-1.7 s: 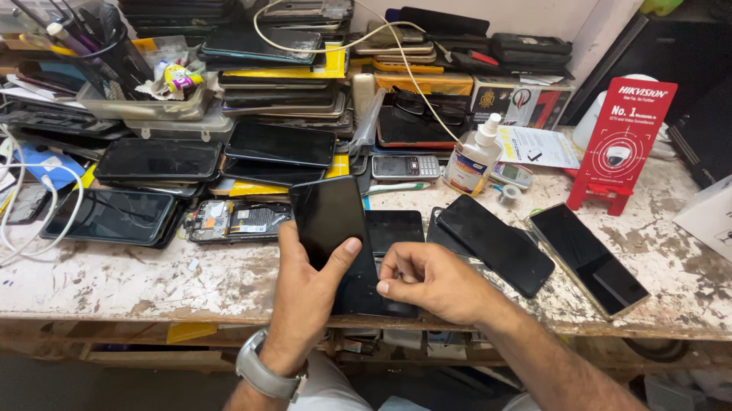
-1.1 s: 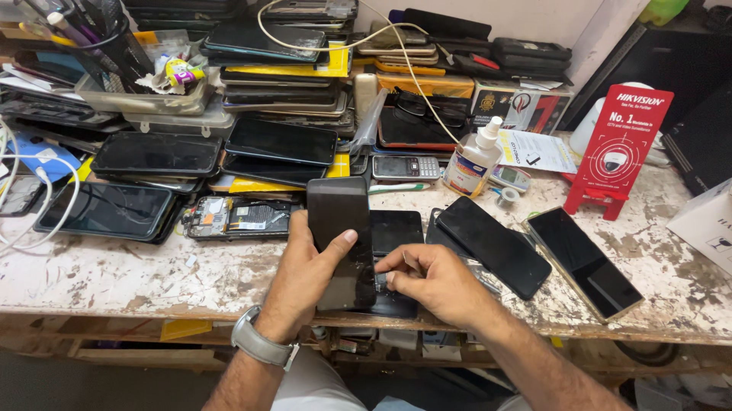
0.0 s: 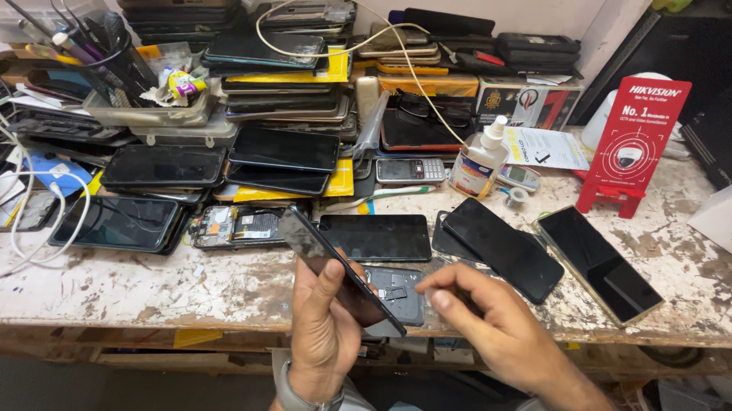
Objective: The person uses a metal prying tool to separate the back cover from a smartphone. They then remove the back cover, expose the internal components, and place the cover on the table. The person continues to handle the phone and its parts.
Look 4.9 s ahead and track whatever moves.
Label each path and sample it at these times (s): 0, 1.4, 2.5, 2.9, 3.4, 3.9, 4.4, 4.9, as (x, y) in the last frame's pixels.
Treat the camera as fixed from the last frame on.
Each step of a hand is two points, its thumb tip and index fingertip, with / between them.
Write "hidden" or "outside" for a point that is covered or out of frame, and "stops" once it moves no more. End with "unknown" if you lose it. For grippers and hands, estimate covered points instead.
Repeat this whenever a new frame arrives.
thin metal prying tool: hidden hidden (438, 301) (435, 300) (432, 300) (436, 303) (441, 307) (422, 304)
left hand: (336, 263)/(336, 252) (363, 277)/(325, 252) (362, 276)/(332, 247) (356, 282)/(323, 257) (349, 272)/(332, 236) (336, 266)/(338, 236) (337, 271)/(333, 238) (343, 278)/(321, 244)
right hand: (439, 299)/(424, 295) (411, 316)/(419, 303) (418, 307)/(422, 299) (401, 313)/(404, 305) (421, 306)/(417, 293) (449, 288)/(437, 276) (425, 314)/(425, 303) (417, 315)/(420, 300)

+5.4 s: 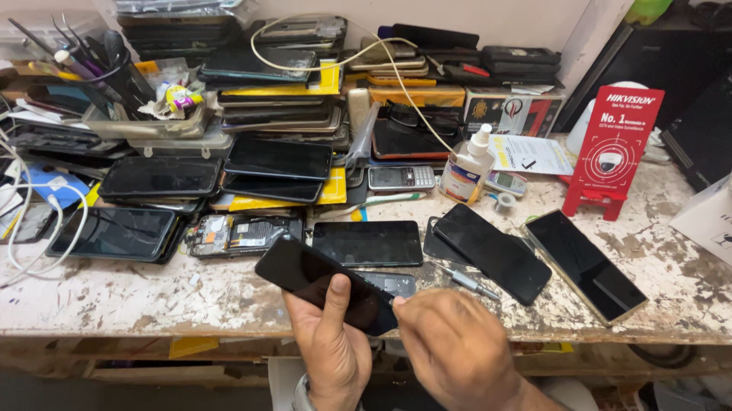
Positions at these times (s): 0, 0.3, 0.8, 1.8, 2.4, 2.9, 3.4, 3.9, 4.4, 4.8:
black smartphone: (327, 285) (319, 287) (324, 291) (326, 286) (316, 294) (309, 296) (327, 286) (321, 292) (346, 285) (357, 288)
thin metal prying tool: (408, 305) (404, 303) (397, 302) (398, 295) (383, 294) (375, 290) (400, 288) (375, 276) (395, 277) (400, 270)
left hand: (339, 281)/(311, 256) (340, 286)/(307, 263) (341, 288)/(310, 262) (355, 289)/(315, 261) (363, 295)/(312, 272) (353, 299)/(305, 274) (364, 292)/(334, 273) (368, 299)/(330, 277) (375, 299)/(355, 274) (383, 299)/(365, 276)
right hand: (400, 315)/(404, 305) (397, 308)/(405, 299) (401, 314)/(407, 305) (398, 306)/(402, 295) (381, 301)/(392, 299) (381, 302)/(388, 293) (386, 291)/(391, 282) (371, 291)/(382, 286) (402, 294)/(406, 280) (409, 280)/(410, 272)

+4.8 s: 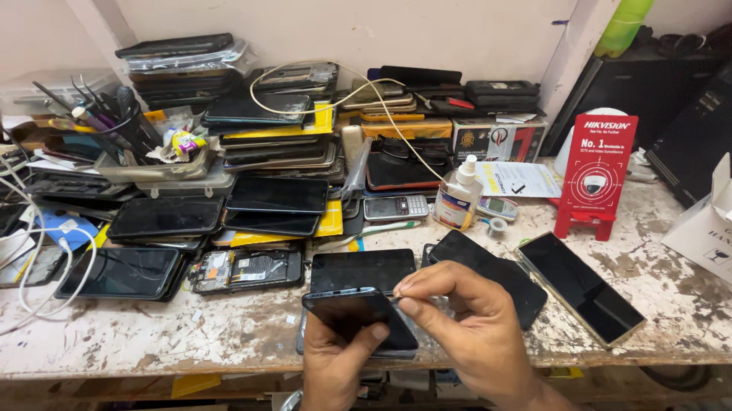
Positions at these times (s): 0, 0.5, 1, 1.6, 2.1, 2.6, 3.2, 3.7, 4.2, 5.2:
black smartphone: (357, 317) (356, 320) (354, 319) (367, 322) (366, 318) (368, 322) (361, 319) (364, 317) (375, 320) (396, 330)
thin metal prying tool: (397, 298) (394, 295) (385, 298) (400, 296) (411, 295) (398, 297) (387, 294) (403, 300) (435, 312) (443, 322)
left hand: (383, 328)/(365, 305) (391, 331)/(376, 304) (390, 328)/(367, 303) (364, 314)/(357, 292) (361, 309)/(352, 288) (378, 320)/(370, 303) (385, 320)/(367, 295) (399, 325)/(390, 311) (395, 330)/(393, 316) (411, 343)/(411, 326)
right hand: (406, 309)/(406, 300) (395, 305)/(400, 294) (388, 307)/(400, 300) (412, 292)/(414, 281) (404, 303)/(399, 283) (397, 305)/(395, 293) (395, 304)/(398, 291) (406, 313)/(408, 302) (447, 324)/(447, 311) (450, 330)/(449, 325)

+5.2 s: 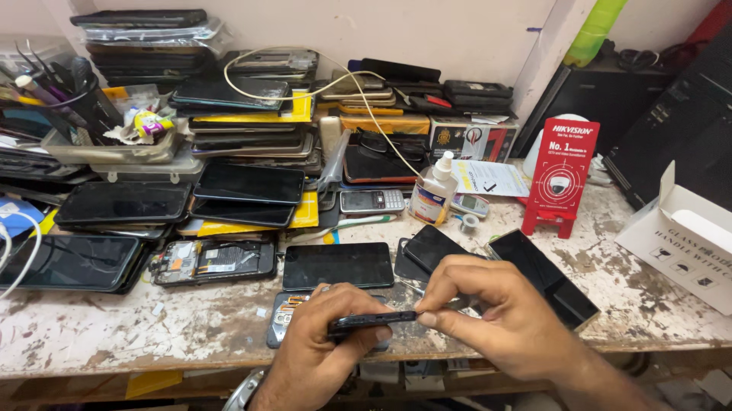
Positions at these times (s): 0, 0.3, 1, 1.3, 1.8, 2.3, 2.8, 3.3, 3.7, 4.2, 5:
black smartphone: (371, 322) (375, 311) (382, 308) (383, 297) (378, 275) (333, 285) (345, 295) (344, 296) (349, 300) (314, 283) (330, 283)
thin metal prying tool: (417, 313) (421, 297) (425, 305) (438, 301) (430, 302) (422, 302) (414, 303) (410, 302) (418, 302) (409, 311) (417, 300)
left hand: (385, 335)/(385, 318) (387, 324)/(388, 306) (387, 324)/(391, 302) (387, 310)/(389, 293) (380, 290)/(391, 234) (317, 282)/(320, 258) (311, 281)/(341, 277) (317, 286)/(344, 280) (326, 293)/(349, 285) (327, 279)/(286, 249) (350, 280)/(293, 249)
right hand: (424, 321)/(423, 316) (431, 316)/(421, 306) (436, 324)/(431, 305) (458, 326)/(448, 306) (400, 300)/(407, 288) (395, 315)/(401, 305) (415, 320)/(419, 309) (414, 322)/(416, 308) (405, 315)/(411, 311) (413, 329)/(408, 313) (429, 317)/(422, 302)

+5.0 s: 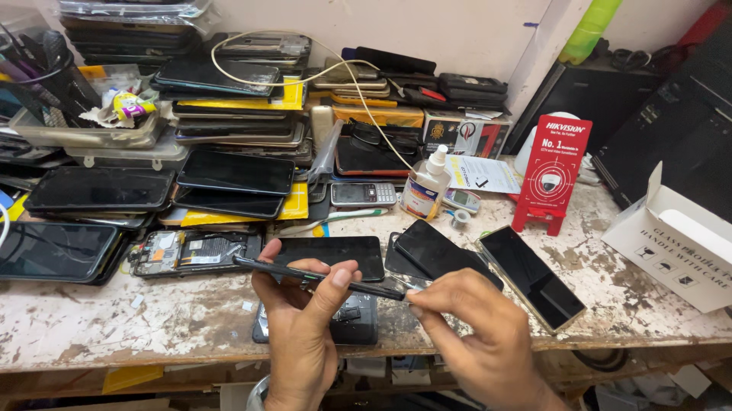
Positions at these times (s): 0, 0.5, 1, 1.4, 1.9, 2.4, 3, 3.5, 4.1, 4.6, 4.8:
black smartphone: (319, 277) (320, 278) (322, 272) (319, 267) (319, 276) (324, 278) (318, 283) (312, 285) (311, 285) (309, 290) (307, 291)
thin metal prying tool: (407, 296) (403, 287) (399, 273) (392, 276) (398, 286) (395, 292) (388, 298) (390, 297) (388, 299) (379, 296) (378, 292)
left hand: (340, 274)/(281, 242) (340, 273)/(284, 253) (346, 270)/(285, 255) (346, 266)/(295, 250) (316, 280)/(299, 270) (321, 285)/(297, 269) (318, 286)/(293, 269) (325, 293)/(293, 275) (320, 291)/(295, 274) (330, 294)/(298, 281) (330, 297)/(298, 281)
right hand: (419, 312)/(413, 297) (410, 302)/(405, 294) (406, 288)/(405, 274) (401, 294)/(396, 277) (403, 301)/(403, 290) (400, 312)/(402, 298) (393, 314)/(394, 305) (387, 313)/(394, 304) (391, 315)/(395, 305) (382, 307)/(383, 302) (384, 305)/(387, 294)

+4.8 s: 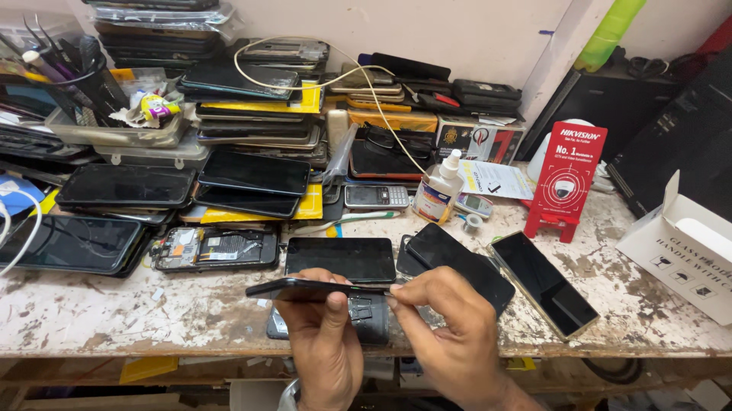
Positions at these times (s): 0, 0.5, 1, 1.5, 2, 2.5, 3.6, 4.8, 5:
thin metal prying tool: (389, 292) (392, 298) (386, 298) (379, 293) (383, 302) (372, 305) (369, 305) (368, 285) (358, 289)
left hand: (341, 296)/(310, 280) (326, 288)/(307, 272) (337, 293)/(318, 279) (342, 295)/(321, 280) (334, 289)/(324, 274) (354, 300)/(334, 283) (360, 306)/(331, 282) (372, 302)/(338, 272) (378, 301)/(326, 273)
right hand: (394, 306)/(398, 295) (390, 315)/(398, 307) (389, 313)/(394, 304) (383, 307)/(387, 297) (382, 313)/(391, 302) (372, 316)/(380, 308) (370, 313)/(371, 305) (373, 297)/(379, 286) (356, 302)/(369, 294)

